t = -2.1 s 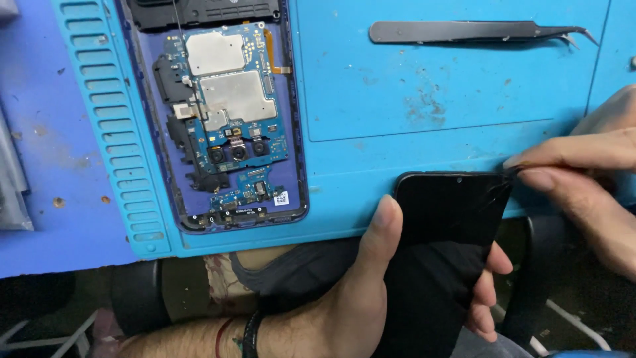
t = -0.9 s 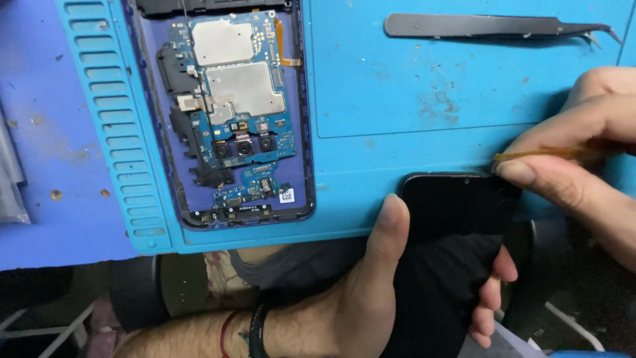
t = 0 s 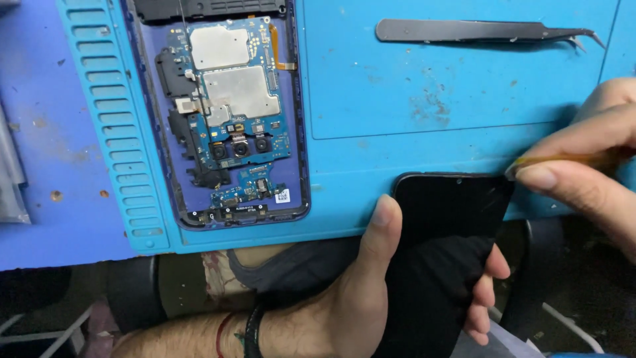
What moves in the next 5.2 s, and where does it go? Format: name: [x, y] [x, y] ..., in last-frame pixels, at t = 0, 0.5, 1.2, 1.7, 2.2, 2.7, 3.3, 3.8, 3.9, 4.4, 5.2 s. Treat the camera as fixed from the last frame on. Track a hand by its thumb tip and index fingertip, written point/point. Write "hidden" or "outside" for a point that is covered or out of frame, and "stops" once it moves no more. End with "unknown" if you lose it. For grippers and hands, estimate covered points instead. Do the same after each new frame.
thin blade tool with amber handle: [564, 158] [564, 156] [534, 161] [549, 162] [533, 155] [561, 159] [529, 155] [553, 156] [557, 157] [522, 156] [548, 161]
left hand: [380, 193]/[499, 278] [382, 190]/[496, 277] [386, 195]/[497, 276] [387, 189]/[489, 273] [381, 191]/[495, 284] [379, 188]/[487, 278] [380, 190]/[493, 281] [383, 187]/[497, 276] [381, 185]/[491, 279] stops
right hand: [521, 171]/[518, 161] [521, 169]/[517, 166] [504, 165]/[491, 168] [523, 171]/[511, 178] [496, 168]/[498, 156] [516, 169]/[514, 187] [487, 162]/[486, 166] [498, 168]/[501, 177] [512, 169]/[510, 166] [476, 154]/[481, 177] [520, 167]/[506, 158]

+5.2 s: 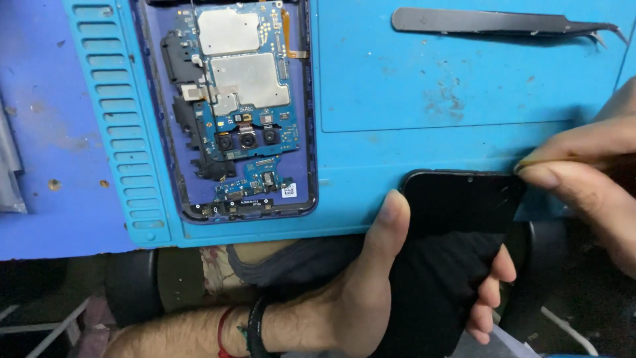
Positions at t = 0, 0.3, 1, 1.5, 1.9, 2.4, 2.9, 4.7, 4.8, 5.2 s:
black phone display assembly: [447, 263] [449, 261] [448, 264] [445, 262] [446, 255] [435, 263] stops
thin blade tool with amber handle: [566, 160] [535, 156] [522, 156] [527, 152] [536, 153] [546, 155] [555, 165] [542, 155] [540, 156] [539, 164]
left hand: [392, 184]/[507, 279] [396, 184]/[507, 277] [406, 189]/[506, 281] [407, 184]/[492, 281] [407, 184]/[499, 271] [402, 189]/[488, 285] [409, 186]/[491, 281] [414, 180]/[478, 279] [415, 179]/[475, 280] [415, 182]/[481, 283]
right hand: [537, 166]/[522, 157] [510, 164]/[507, 179] [478, 149]/[476, 162] [499, 159]/[497, 162] unknown

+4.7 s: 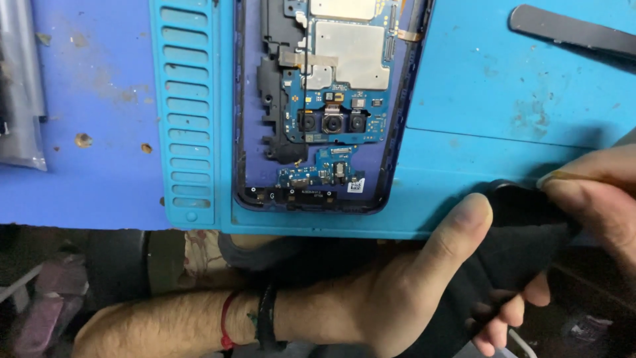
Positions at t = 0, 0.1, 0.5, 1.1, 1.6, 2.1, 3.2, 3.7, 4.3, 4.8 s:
thin blade tool with amber handle: [588, 181] [585, 182] [576, 189] [576, 178] [600, 195] [599, 189] [594, 198] [595, 195] [583, 183] [583, 190]
left hand: [482, 191]/[535, 301] [481, 191]/[534, 302] [481, 194]/[535, 305] [482, 191]/[537, 300] [482, 193]/[539, 297] [476, 195]/[539, 299] [475, 203]/[527, 301] [480, 197]/[530, 301] [479, 202]/[534, 299] [477, 203]/[528, 299]
right hand: [570, 184]/[550, 183] [566, 186]/[547, 180] [558, 192]/[541, 184] [553, 179]/[532, 186] [579, 192]/[555, 195] [566, 189]/[549, 187] [567, 200]/[552, 195] [568, 193]/[552, 192] [549, 191]/[541, 189] [565, 196]/[543, 185]

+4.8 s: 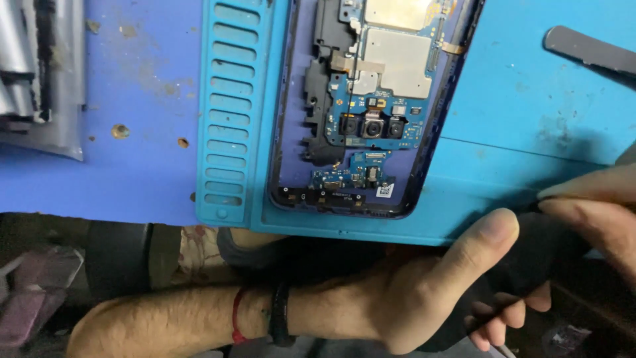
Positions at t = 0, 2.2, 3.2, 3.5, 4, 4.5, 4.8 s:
thin blade tool with amber handle: [588, 201] [599, 205] [595, 204] [592, 202] [607, 186] [593, 206] [594, 201]
left hand: [502, 210]/[543, 304] [477, 206]/[540, 302] [500, 210]/[543, 303] [495, 207]/[547, 308] [495, 211]/[543, 314] [503, 210]/[542, 308] [499, 206]/[542, 312]
right hand: [571, 206]/[548, 195] [562, 212]/[548, 199] [573, 203]/[548, 195] [565, 200]/[551, 197] [599, 190]/[567, 167] [589, 204]/[552, 203] [575, 200]/[558, 195]

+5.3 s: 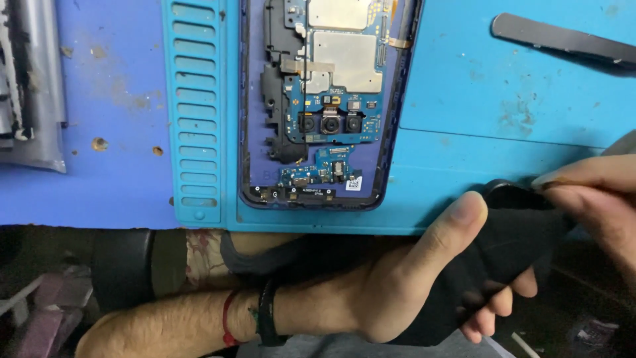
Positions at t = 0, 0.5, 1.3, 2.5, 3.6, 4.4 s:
thin blade tool with amber handle: [584, 186] [578, 179] [579, 184] [588, 183] [588, 192] [602, 166]
right hand: [566, 185]/[547, 180] [560, 176]/[535, 182] [525, 181]/[521, 196] [574, 182]/[549, 184] [559, 191]/[539, 187] [550, 180]/[536, 198]

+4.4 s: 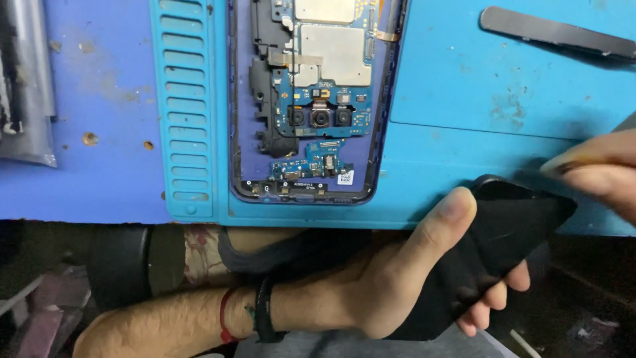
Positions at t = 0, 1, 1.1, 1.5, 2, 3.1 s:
thin blade tool with amber handle: [593, 163] [579, 179] [570, 178] [563, 178] [566, 178] [587, 179]
right hand: [542, 178]/[529, 196] [562, 175]/[537, 175] [556, 177]/[530, 174] [529, 175]/[505, 204] [541, 176]/[523, 175] [551, 181]/[542, 207]

